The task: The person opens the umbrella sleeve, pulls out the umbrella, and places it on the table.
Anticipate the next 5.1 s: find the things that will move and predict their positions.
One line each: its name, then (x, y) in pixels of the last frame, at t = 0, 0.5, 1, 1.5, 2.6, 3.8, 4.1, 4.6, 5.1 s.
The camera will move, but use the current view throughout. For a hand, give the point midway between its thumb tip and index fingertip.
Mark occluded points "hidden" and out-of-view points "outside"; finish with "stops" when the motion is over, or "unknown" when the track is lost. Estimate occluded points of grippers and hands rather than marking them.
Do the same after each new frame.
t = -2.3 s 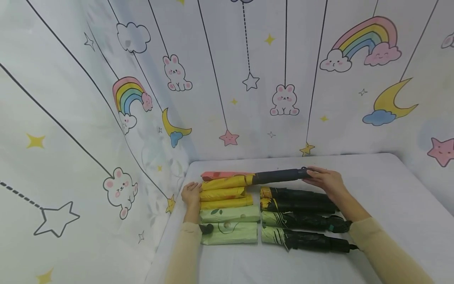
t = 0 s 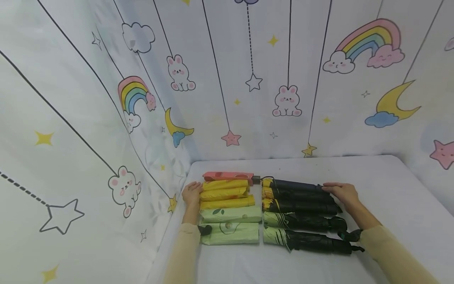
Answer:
black and pink folded umbrella: (256, 180) (256, 180) (256, 180) (256, 180) (255, 180) (253, 167) stops
left hand: (199, 185) (197, 182) (201, 176) stops
right hand: (327, 186) (317, 177) (292, 173) (269, 176) (258, 181) (255, 164) (257, 163) (261, 162) (265, 161)

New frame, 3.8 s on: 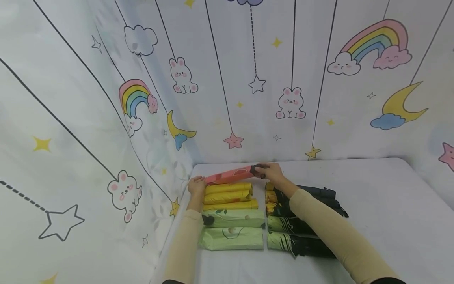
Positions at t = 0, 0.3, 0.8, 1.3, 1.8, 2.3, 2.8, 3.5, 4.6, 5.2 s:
black and pink folded umbrella: (256, 170) (257, 171) (258, 170) (259, 169) (260, 169) (261, 168) (264, 168) (267, 168) (272, 168) (278, 169)
right hand: (258, 167) (260, 166) (264, 165) (268, 164) (272, 163) (276, 162) (282, 161) (289, 161) (299, 162) (309, 163)

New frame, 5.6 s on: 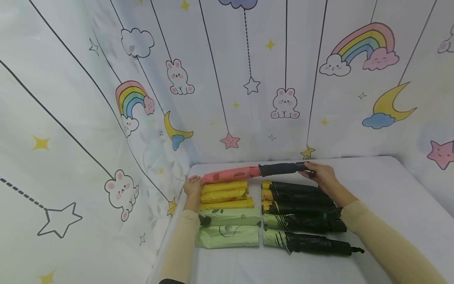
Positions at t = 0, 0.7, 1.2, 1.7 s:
black and pink folded umbrella: (278, 169) (284, 171) (289, 174) (290, 178)
right hand: (308, 163) (317, 165) (321, 168) (322, 175)

